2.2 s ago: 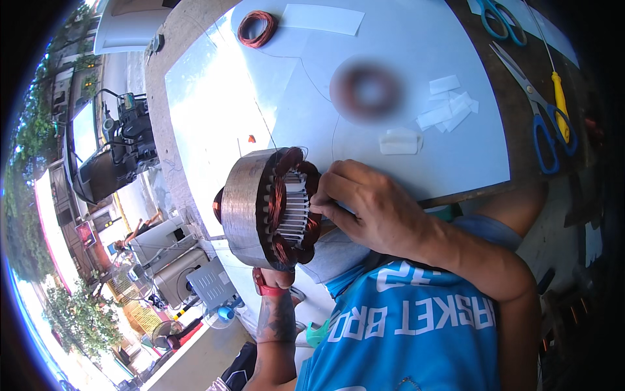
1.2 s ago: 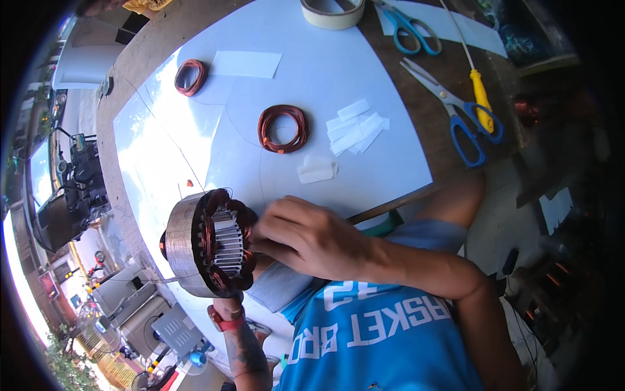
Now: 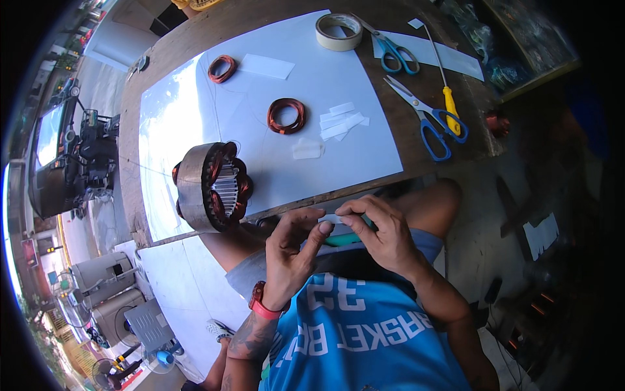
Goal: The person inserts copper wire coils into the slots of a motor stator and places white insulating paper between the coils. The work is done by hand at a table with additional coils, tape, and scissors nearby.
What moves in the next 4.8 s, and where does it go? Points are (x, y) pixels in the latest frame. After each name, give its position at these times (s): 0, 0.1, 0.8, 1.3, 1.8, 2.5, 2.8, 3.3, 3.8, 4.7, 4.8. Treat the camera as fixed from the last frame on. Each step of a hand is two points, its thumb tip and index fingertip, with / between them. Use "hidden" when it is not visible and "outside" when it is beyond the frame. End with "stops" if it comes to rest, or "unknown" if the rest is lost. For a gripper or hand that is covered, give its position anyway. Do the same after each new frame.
small white insulating paper strip: (331, 219) (330, 220) (329, 229) (326, 234) (318, 235) (316, 236) (317, 243) (313, 168) hidden hidden hidden
left hand: (326, 228)/(319, 213) (323, 231)/(317, 215) (322, 240)/(320, 227) (318, 243)/(316, 231) (312, 247)/(308, 235) (306, 247)/(303, 237) (307, 252)/(304, 243) (180, 238)/(169, 215) (209, 193)/(202, 169) (177, 187)/(189, 164) (179, 190)/(189, 163)
right hand: (344, 223)/(342, 210) (340, 228)/(337, 212) (339, 235)/(338, 221) (336, 235)/(333, 223) (326, 238)/(325, 225) (322, 239)/(322, 227) (322, 249)/(322, 236) (317, 178)/(318, 168) (242, 184)/(247, 159) (239, 185)/(243, 161) (239, 187)/(243, 162)

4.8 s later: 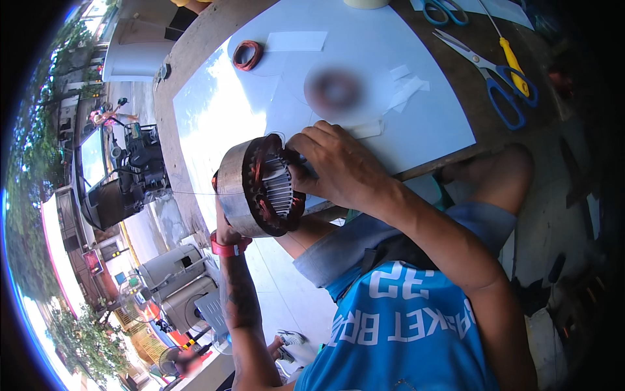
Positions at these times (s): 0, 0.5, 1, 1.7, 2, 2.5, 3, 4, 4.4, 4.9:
left hand: (230, 189)/(237, 159) (217, 195)/(205, 178) (254, 181)/(243, 152) (273, 173)/(250, 137) (267, 169)/(255, 138) (269, 171)/(253, 138) (271, 170)/(253, 136) (281, 179)/(260, 143) stops
right hand: (293, 177)/(293, 150) (289, 176)/(290, 150) (289, 176)/(291, 149) (311, 174)/(308, 162) (308, 176)/(306, 163) (308, 176)/(303, 162) (303, 173)/(298, 160) (306, 174)/(304, 166) (304, 176)/(294, 163) (323, 184)/(298, 162)

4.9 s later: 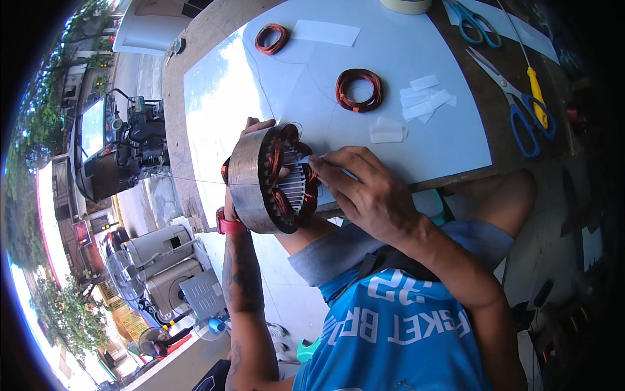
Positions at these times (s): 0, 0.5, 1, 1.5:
left hand: (291, 171)/(274, 130) (291, 172)/(277, 130) (252, 168)/(261, 134) (189, 128)/(251, 94)
right hand: (335, 183)/(314, 157) (325, 187)/(305, 163) (327, 192)/(307, 169) (308, 81)/(289, 78)

